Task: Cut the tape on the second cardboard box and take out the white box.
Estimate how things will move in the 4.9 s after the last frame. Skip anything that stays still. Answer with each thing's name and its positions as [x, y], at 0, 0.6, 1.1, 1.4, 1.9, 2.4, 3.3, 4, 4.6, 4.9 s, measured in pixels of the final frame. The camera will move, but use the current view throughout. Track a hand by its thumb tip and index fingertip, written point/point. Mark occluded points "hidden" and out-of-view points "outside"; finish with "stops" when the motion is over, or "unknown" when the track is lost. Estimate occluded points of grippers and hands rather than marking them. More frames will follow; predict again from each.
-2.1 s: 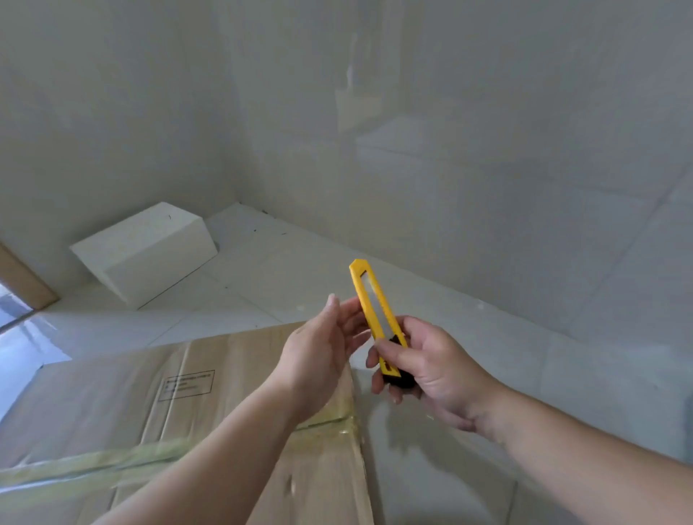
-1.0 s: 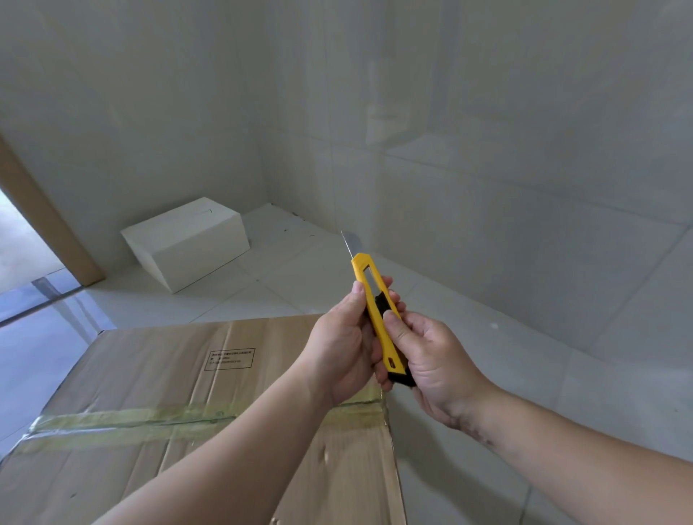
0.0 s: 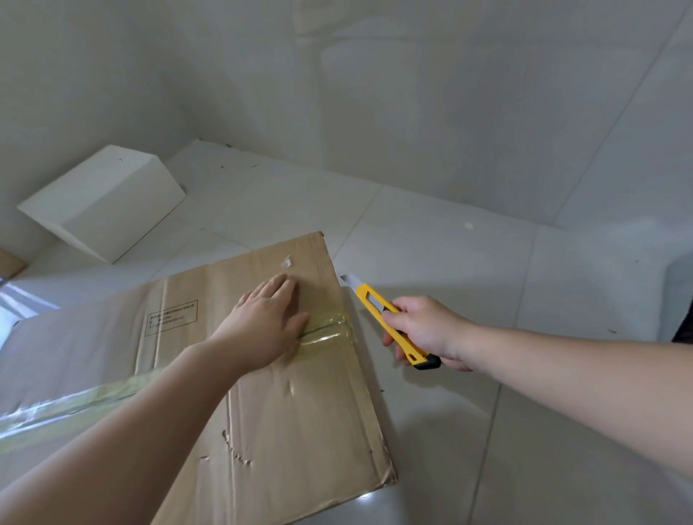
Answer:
yellow utility knife: [393, 325] [395, 331] [400, 338] [410, 344] [414, 355] [415, 391] [455, 384] [430, 381] [413, 377] [404, 374]
left hand: [308, 310]/[297, 274] [305, 309]/[303, 279] [305, 306]/[305, 276] [311, 308]/[307, 274] [314, 309]/[307, 273] [315, 310]/[307, 275] [321, 308]/[354, 300] [319, 296]/[350, 284] [244, 309]/[281, 285] [241, 310]/[276, 287]
right hand: [386, 314]/[383, 326] [383, 319]/[379, 329] [387, 329]/[381, 340] [394, 333]/[390, 347] [399, 346]/[398, 359] [399, 375]/[401, 392] [438, 375]/[444, 390] [415, 369]/[420, 386] [399, 365]/[400, 378] [380, 374]/[394, 374]

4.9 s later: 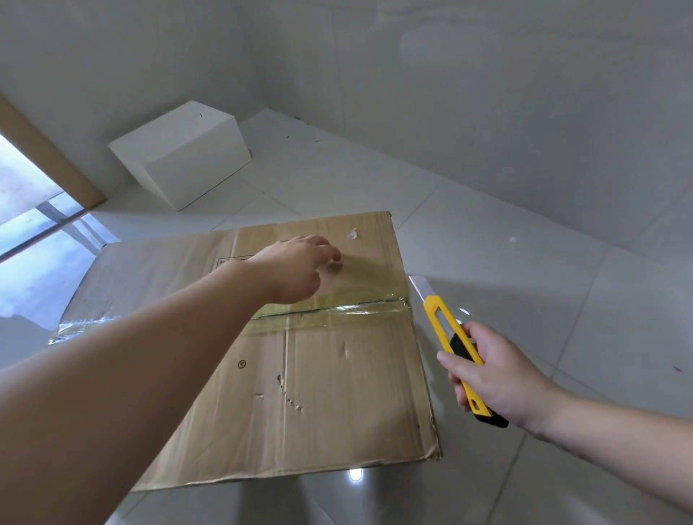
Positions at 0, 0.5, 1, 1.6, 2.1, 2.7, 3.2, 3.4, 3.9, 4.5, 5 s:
yellow utility knife: [462, 358] [366, 372] [274, 400] [267, 296] [267, 280] [331, 243] [460, 252] [487, 277] [553, 352] [547, 351] [547, 378]
taped brown cardboard box: [251, 330] [256, 325] [271, 317] [246, 264] [247, 266] [255, 260] [353, 264] [386, 244] [399, 233] stops
left hand: [309, 269]/[342, 254] [227, 236]/[264, 222] [223, 236]/[236, 226] [163, 230]/[163, 224] [115, 245]/[99, 250] [148, 266]/[105, 247] [308, 395]/[278, 291] [372, 423]/[344, 335] [418, 419]/[393, 350] stops
right hand: [438, 353]/[451, 357] [354, 435]/[365, 365] [287, 448]/[265, 366] [260, 307]/[283, 311] [259, 288]/[278, 297] [318, 237]/[333, 250] [444, 245]/[451, 263] [473, 263]/[476, 284] [567, 327]/[540, 339] [561, 326]/[530, 334] [549, 348]/[525, 369]

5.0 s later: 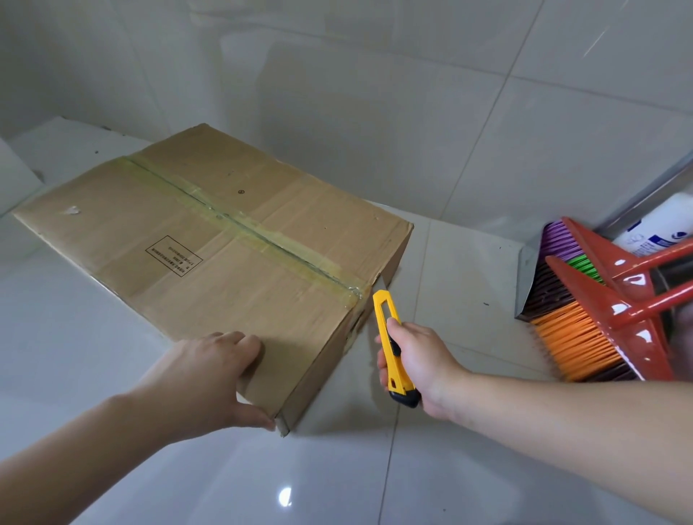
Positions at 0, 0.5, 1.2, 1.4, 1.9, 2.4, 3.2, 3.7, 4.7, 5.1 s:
yellow utility knife: [393, 346] [383, 373] [374, 405] [401, 391] [295, 275] [293, 271] [286, 284] [175, 282] outside outside
taped brown cardboard box: [238, 245] [238, 245] [238, 245] [231, 241] [240, 243] [246, 241] [233, 278] [222, 310] [187, 305] [187, 309]
left hand: [281, 432]/[254, 366] [282, 432]/[254, 369] [283, 407]/[243, 367] [256, 313]/[217, 322] [121, 247]/[95, 240] [108, 213]/[34, 195] [57, 271]/outside outside outside outside
right hand: [389, 320]/[376, 344] [375, 342]/[368, 369] [359, 370]/[356, 404] [383, 365]/[389, 397] [278, 263]/[299, 281] [266, 267]/[284, 292] [266, 277]/[285, 287] [160, 294]/[192, 296] outside/[14, 278] outside

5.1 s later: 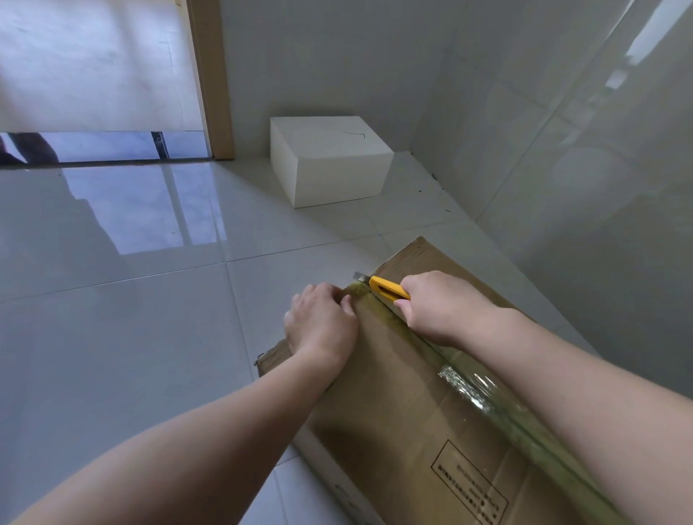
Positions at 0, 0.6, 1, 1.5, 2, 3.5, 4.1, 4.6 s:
yellow utility knife: [402, 293] [405, 296] [399, 295] [401, 295] [412, 301] [428, 316] [450, 333] [472, 352]
taped brown cardboard box: [469, 409] [468, 407] [466, 406] [467, 406] [469, 410] [478, 426] [484, 426] [489, 433]
right hand: [395, 295]/[409, 302] [395, 296]/[409, 306] [389, 295]/[407, 305] [393, 297]/[409, 303] [404, 303]/[422, 310] [423, 319]/[440, 329] [441, 334]/[458, 344] [463, 350]/[477, 359]

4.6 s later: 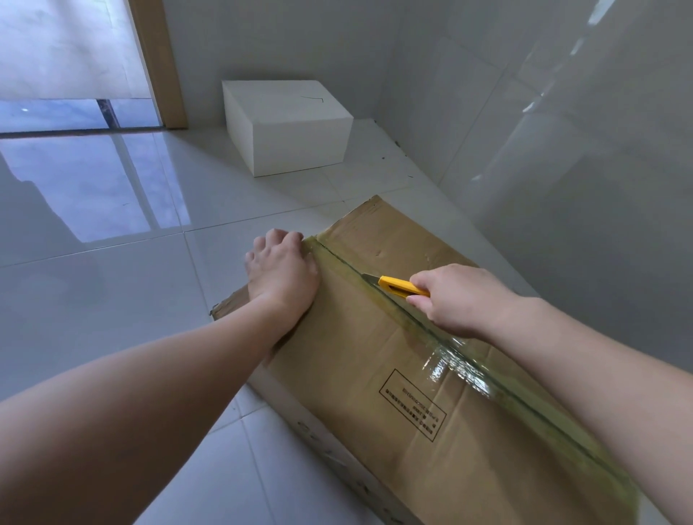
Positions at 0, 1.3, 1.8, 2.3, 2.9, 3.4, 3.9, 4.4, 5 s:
yellow utility knife: [415, 290] [492, 358] [517, 376] [561, 408] [604, 440] [596, 426] [587, 415] [591, 422] [643, 462]
taped brown cardboard box: [428, 357] [441, 378] [441, 378] [441, 378] [439, 384] [427, 378] stops
left hand: [304, 248]/[301, 233] [398, 323]/[405, 302] [412, 334]/[416, 314] [444, 360]/[444, 334] [482, 389]/[464, 371] [467, 360]/[466, 354] [454, 364]/[464, 351] [464, 360]/[467, 350] [466, 364]/[469, 351]
right hand: [407, 289]/[420, 297] [488, 360]/[504, 370] [515, 381]/[525, 386] [561, 414]/[571, 418] [605, 447]/[613, 448] [593, 431]/[604, 437] [583, 420]/[588, 422] [582, 426]/[575, 423] [639, 466]/[650, 471]

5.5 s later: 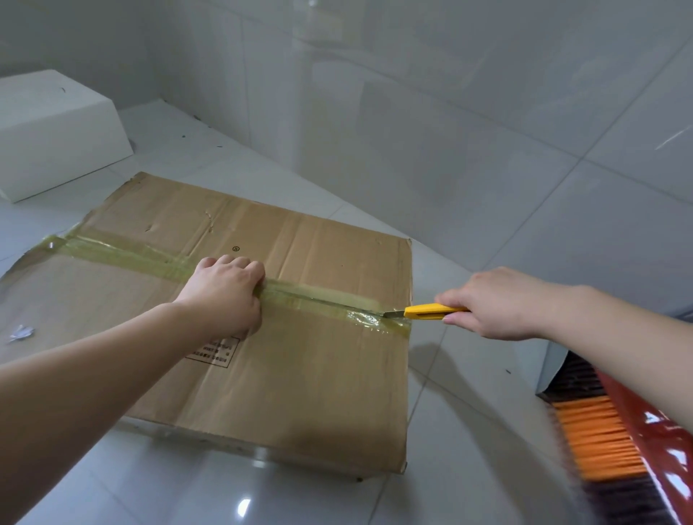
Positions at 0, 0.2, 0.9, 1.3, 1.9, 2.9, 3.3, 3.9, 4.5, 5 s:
yellow utility knife: [444, 312] [463, 316] [418, 303] [400, 292] [358, 249] [404, 252] [426, 233] [493, 305] [489, 299] [531, 275]
taped brown cardboard box: [219, 314] [219, 313] [216, 313] [217, 314] [232, 316] [230, 312] [247, 300] [297, 277] [298, 280] [293, 283]
left hand: [255, 291]/[261, 278] [257, 292]/[262, 278] [254, 286]/[261, 279] [256, 291]/[260, 283] [250, 282]/[254, 273] [313, 265]/[290, 285] [357, 248]/[321, 276] [371, 282]/[348, 307] [374, 276]/[347, 302] [388, 270]/[357, 290]
right hand: [440, 313]/[446, 310] [458, 319]/[459, 311] [410, 302]/[426, 315] [401, 295]/[422, 307] [366, 262]/[358, 226] [405, 264]/[396, 260] [413, 252]/[414, 231] [481, 324]/[481, 322] [466, 305]/[477, 307] [341, 272]/[319, 226]

